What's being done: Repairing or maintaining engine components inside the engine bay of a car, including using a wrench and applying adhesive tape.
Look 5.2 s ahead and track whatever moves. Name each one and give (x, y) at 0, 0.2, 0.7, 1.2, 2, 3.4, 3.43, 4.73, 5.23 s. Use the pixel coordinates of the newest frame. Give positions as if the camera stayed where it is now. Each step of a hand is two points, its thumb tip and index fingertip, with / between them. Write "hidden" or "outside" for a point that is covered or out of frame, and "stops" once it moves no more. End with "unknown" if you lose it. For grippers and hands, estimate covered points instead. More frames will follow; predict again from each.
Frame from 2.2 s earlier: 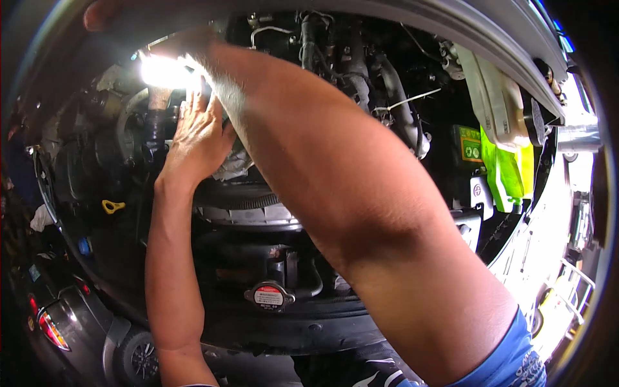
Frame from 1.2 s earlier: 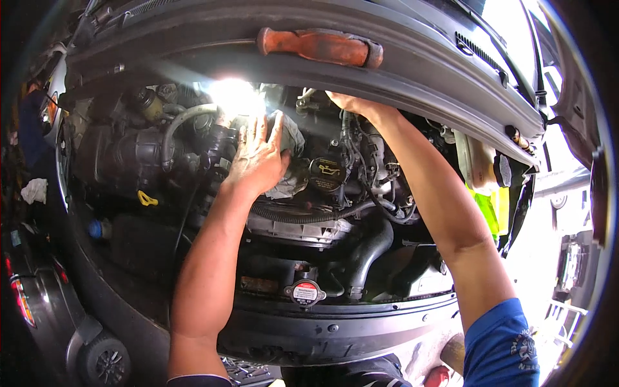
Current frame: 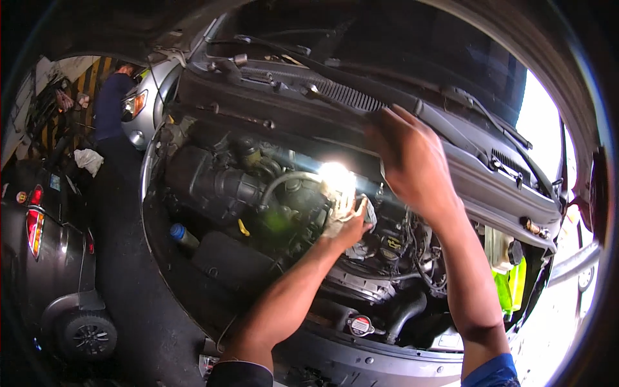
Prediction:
silver combination wrench: (242, 117) (242, 117) (241, 114) (240, 111) (322, 252) (352, 216) (353, 216) (363, 226) (362, 226)
left hand: (370, 225)/(365, 197) (369, 224)/(364, 196) (364, 227)/(359, 203) (365, 226)/(363, 199) (360, 225)/(360, 198) (366, 201)/(354, 184) (365, 201)/(354, 185) (370, 203)/(362, 194) (368, 205)/(361, 193)
right hand: (384, 136)/(377, 124) (354, 99)/(346, 83) (236, 132)/(240, 127) (216, 122)/(230, 110) (328, 259)/(342, 252) (365, 237)/(355, 248) (365, 237)/(356, 249) (367, 242)/(357, 255) (367, 241)/(355, 254)

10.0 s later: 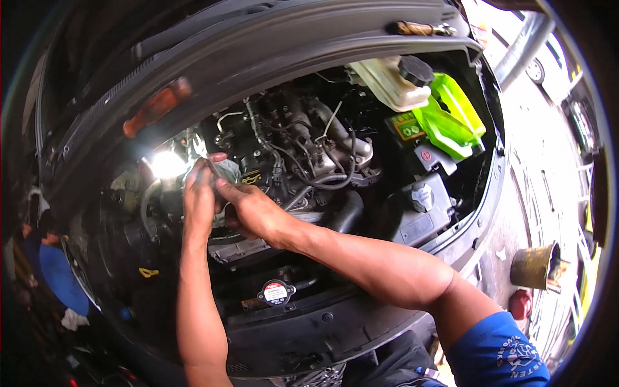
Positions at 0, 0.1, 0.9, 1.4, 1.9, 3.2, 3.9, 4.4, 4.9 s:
left hand: (207, 162)/(222, 159) (209, 156)/(226, 156) (217, 162)/(222, 184) (217, 163)/(223, 185) (218, 163)/(224, 184) (219, 164)/(224, 186) (218, 164)/(224, 185) (221, 165)/(225, 186) (225, 165)/(229, 187)
right hand: (219, 180)/(217, 207) (223, 176)/(220, 205) (213, 195)/(217, 213) (221, 200)/(217, 203) (215, 195)/(218, 204) (221, 203)/(215, 197) (217, 200)/(216, 196) (219, 200)/(215, 195) (220, 189)/(228, 209)

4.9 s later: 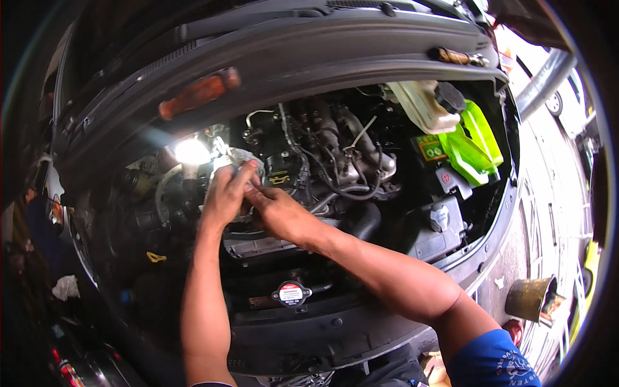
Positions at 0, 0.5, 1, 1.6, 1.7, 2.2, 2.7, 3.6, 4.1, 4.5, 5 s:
silver combination wrench: (244, 176) (259, 188) (272, 202) (258, 204) (257, 203) (250, 210) (247, 204) (251, 210) stops
left hand: (253, 162)/(253, 185) (264, 166)/(262, 190) (291, 174)/(270, 198) (277, 169)/(267, 193) (274, 169)/(264, 191) (267, 165)/(253, 189) (260, 163)/(252, 181) (261, 175)/(248, 196) stops
right hand: (245, 185)/(249, 206) (253, 207)/(255, 208) (253, 227)/(250, 230) (242, 229)/(242, 232) (240, 228)/(242, 231) (230, 235)/(239, 239) (231, 224)/(245, 240) (232, 239)/(256, 251) (235, 240)/(257, 250) (236, 239)/(260, 252) (235, 240)/(261, 256)

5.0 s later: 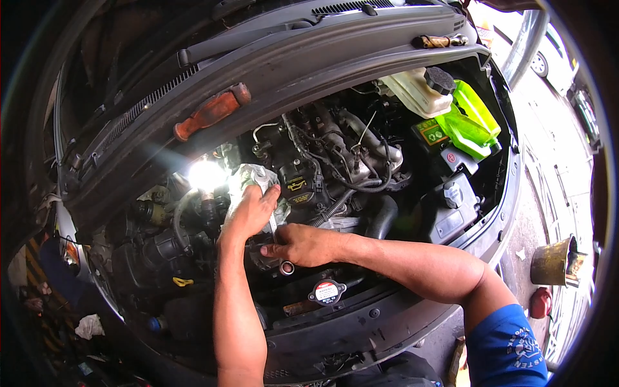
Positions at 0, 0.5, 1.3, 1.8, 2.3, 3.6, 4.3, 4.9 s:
silver combination wrench: (273, 222) (283, 219) (292, 209) stops
left hand: (278, 187)/(264, 206) (291, 182)/(273, 187) (292, 180)/(291, 184) (297, 188)/(294, 181) (289, 193)/(286, 184) (292, 190)/(289, 184) (295, 182)/(284, 189) (295, 186)/(291, 189)
right hand: (261, 250)/(287, 262) (267, 256)/(286, 251) (276, 238)/(299, 245) (271, 240)/(294, 248) (270, 242)/(295, 248) (271, 241)/(297, 247) (271, 241)/(292, 246) (274, 242)/(293, 242)

